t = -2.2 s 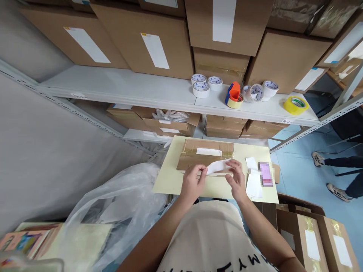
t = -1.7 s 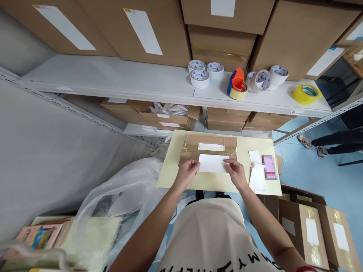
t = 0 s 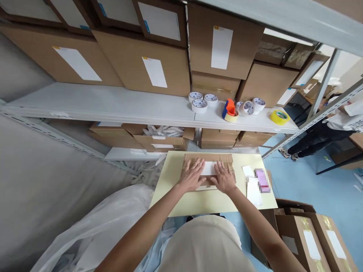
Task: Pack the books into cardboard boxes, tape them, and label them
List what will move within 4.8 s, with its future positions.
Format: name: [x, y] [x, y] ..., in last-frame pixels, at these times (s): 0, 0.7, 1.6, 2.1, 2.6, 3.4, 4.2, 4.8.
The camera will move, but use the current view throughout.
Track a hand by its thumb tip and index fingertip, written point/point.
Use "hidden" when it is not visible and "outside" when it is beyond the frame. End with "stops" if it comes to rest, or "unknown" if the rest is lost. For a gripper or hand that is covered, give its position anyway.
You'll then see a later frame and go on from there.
white shipping label: [209, 168] [211, 168] [224, 184] [331, 208] outside outside hidden hidden
flat taped cardboard box: [209, 170] [207, 172] [220, 183] [305, 201] [351, 244] [335, 248] stops
left hand: [205, 178]/[206, 164] [196, 172]/[187, 161] [199, 177]/[196, 171] [300, 191]/[285, 176] [345, 223]/[332, 208] [287, 212]/[282, 202] [188, 244]/[185, 233] outside
right hand: [210, 177]/[213, 165] [222, 173]/[230, 165] [250, 192]/[249, 184] [343, 233]/[341, 225] unknown

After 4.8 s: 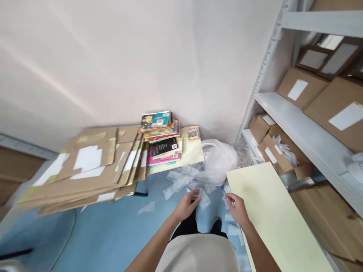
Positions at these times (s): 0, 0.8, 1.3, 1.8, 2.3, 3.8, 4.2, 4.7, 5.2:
small cartoon book with blue back: [161, 119] [161, 119] [161, 119] [158, 122] [152, 130] [261, 220] [277, 231] [278, 219] [279, 215]
left hand: [202, 198]/[202, 192] [143, 173]/[146, 171] [141, 152]/[144, 150] [152, 128]/[153, 127] [144, 139]/[144, 135] [246, 211]/[246, 210] [259, 221]/[253, 218] [262, 207]/[258, 206] [262, 203]/[261, 202]
right hand: [226, 196]/[222, 195] [161, 174]/[163, 173] [159, 150]/[163, 146] [161, 132]/[163, 126] [158, 136]/[156, 134] [279, 230]/[275, 222] [298, 243]/[289, 234] [304, 234]/[300, 231] [300, 231]/[306, 225]

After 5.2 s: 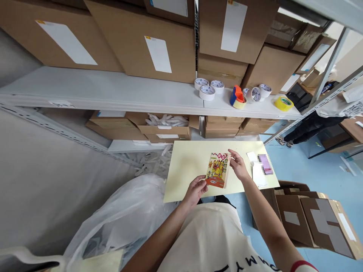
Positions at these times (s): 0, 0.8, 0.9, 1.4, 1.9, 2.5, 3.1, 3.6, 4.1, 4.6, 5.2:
small cartoon book with blue back: [218, 169] [230, 158] [231, 157] [235, 155] [240, 158] [241, 152] [231, 153] [195, 161] [184, 166] [182, 156] [181, 150]
left hand: [207, 181]/[206, 178] [218, 165]/[216, 166] [221, 166]/[219, 166] [224, 166]/[221, 165] [229, 167]/[227, 167] [231, 159]/[227, 160] [221, 161]/[218, 163] [188, 170]/[186, 170] [182, 178]/[180, 175] [179, 171]/[177, 166] [178, 167]/[176, 162]
right hand: [229, 159]/[226, 151] [237, 147]/[234, 146] [238, 147]/[236, 147] [241, 144]/[238, 147] [243, 146]/[238, 144] [239, 143]/[237, 147] [233, 149]/[228, 148] [201, 167]/[201, 165] [192, 172]/[193, 170] [189, 171]/[191, 161] [189, 166]/[188, 157]

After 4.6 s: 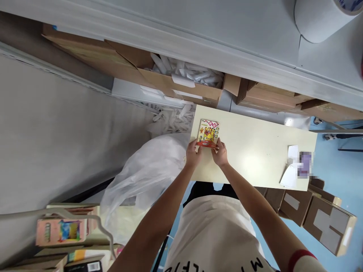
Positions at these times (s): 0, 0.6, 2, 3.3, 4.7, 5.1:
small cartoon book with blue back: [208, 134] [208, 125] [210, 123] stops
orange and blue tape dispenser: outside outside outside outside [268, 156] [266, 155]
left hand: [201, 146]/[199, 139] [200, 141]/[198, 133] [257, 150]/[251, 145] outside [266, 165]/[260, 156] [266, 163]/[262, 156]
right hand: [212, 149]/[216, 137] [213, 143]/[213, 130] [265, 158]/[262, 152] unknown

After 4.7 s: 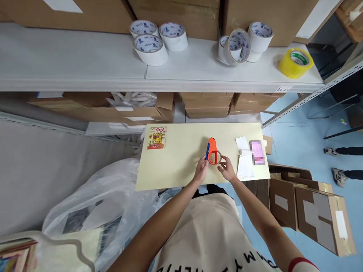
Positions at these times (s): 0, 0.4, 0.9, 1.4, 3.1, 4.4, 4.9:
white foam wrapping sheet: hidden hidden hidden hidden [90, 236] [80, 234] [47, 255]
left hand: [208, 159]/[208, 154] [209, 158]/[210, 154] [208, 157]/[210, 156] [209, 155]/[211, 154] [93, 267]/[101, 260] [81, 236]/[82, 235] [48, 258]/[50, 255]
right hand: [218, 167]/[221, 157] [218, 168]/[221, 158] [218, 165]/[223, 156] [219, 162]/[224, 153] [130, 236]/[124, 236] [84, 222]/[94, 219] [68, 258]/[56, 242]

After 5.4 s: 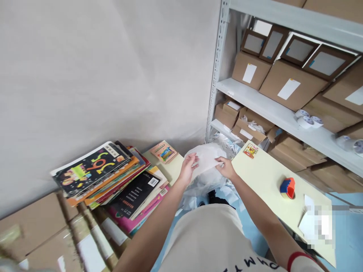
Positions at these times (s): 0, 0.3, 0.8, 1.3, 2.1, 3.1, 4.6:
white foam wrapping sheet: [205, 160] [233, 160] [249, 172] [205, 183] [225, 156] [261, 171] [255, 176]
left hand: [194, 155]/[196, 155] [219, 159]/[221, 161] [250, 174]/[247, 165] [217, 207]/[212, 195] [220, 158]/[218, 147] [248, 163]/[248, 160] [242, 182]/[239, 165]
right hand: [215, 165]/[214, 163] [245, 163]/[243, 160] [254, 181]/[251, 177] [216, 178]/[212, 173] [240, 146]/[242, 146] [283, 179]/[277, 182] [264, 196]/[266, 184]

